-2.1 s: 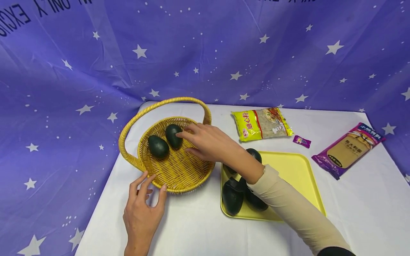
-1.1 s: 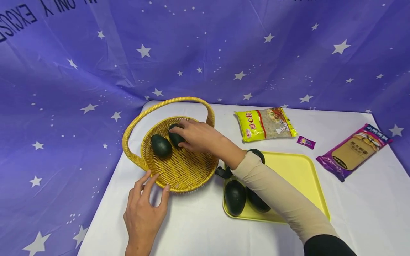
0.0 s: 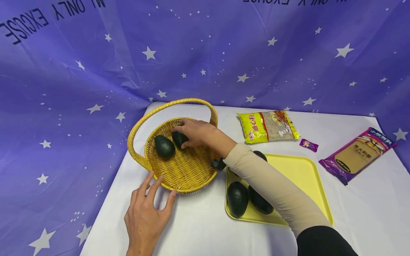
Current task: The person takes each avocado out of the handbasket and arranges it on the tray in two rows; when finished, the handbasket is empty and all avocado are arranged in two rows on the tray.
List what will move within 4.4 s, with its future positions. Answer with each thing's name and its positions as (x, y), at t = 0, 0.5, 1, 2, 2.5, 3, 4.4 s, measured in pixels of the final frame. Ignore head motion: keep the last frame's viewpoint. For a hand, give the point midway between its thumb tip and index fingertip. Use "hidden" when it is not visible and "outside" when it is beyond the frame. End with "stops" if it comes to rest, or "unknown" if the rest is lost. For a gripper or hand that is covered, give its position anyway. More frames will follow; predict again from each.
dark green avocado: (180, 138) (180, 140) (179, 140) (181, 138) (183, 140) (186, 143) (213, 145)
right hand: (174, 140) (174, 142) (173, 142) (176, 141) (178, 143) (181, 147) (208, 151)

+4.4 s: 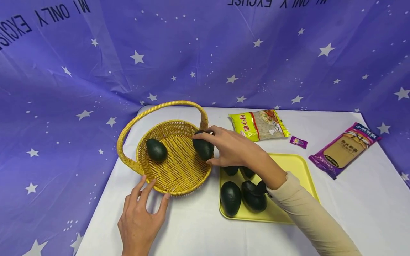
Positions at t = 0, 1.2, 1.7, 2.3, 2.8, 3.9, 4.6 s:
dark green avocado: (203, 145) (239, 147) (249, 150) (261, 154) (267, 157) (271, 165) (269, 165)
right hand: (199, 152) (236, 153) (246, 155) (258, 159) (264, 161) (269, 169) (268, 170)

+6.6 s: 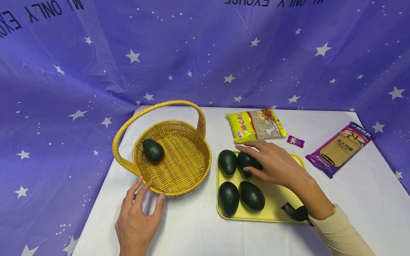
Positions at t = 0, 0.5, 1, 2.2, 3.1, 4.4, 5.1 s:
right hand: (240, 160) (227, 158) (216, 158) (189, 159) (166, 155) (155, 153) (150, 155)

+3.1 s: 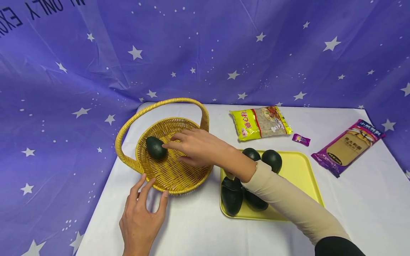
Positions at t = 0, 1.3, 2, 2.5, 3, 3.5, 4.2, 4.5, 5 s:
dark green avocado: (156, 148) (156, 148) (157, 149) (157, 150) (156, 151) (157, 151) (161, 150) (164, 150) (172, 150)
right hand: (169, 154) (158, 151) (153, 153) (152, 153) (153, 155) (154, 156) (158, 155) (161, 154) (169, 155)

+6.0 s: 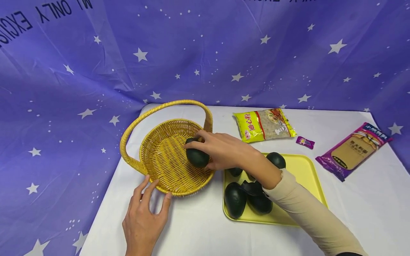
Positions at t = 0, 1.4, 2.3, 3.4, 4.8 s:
dark green avocado: (197, 154) (229, 160) (248, 164) (269, 176) (284, 197)
right hand: (193, 160) (223, 164) (243, 170) (266, 181) (280, 202)

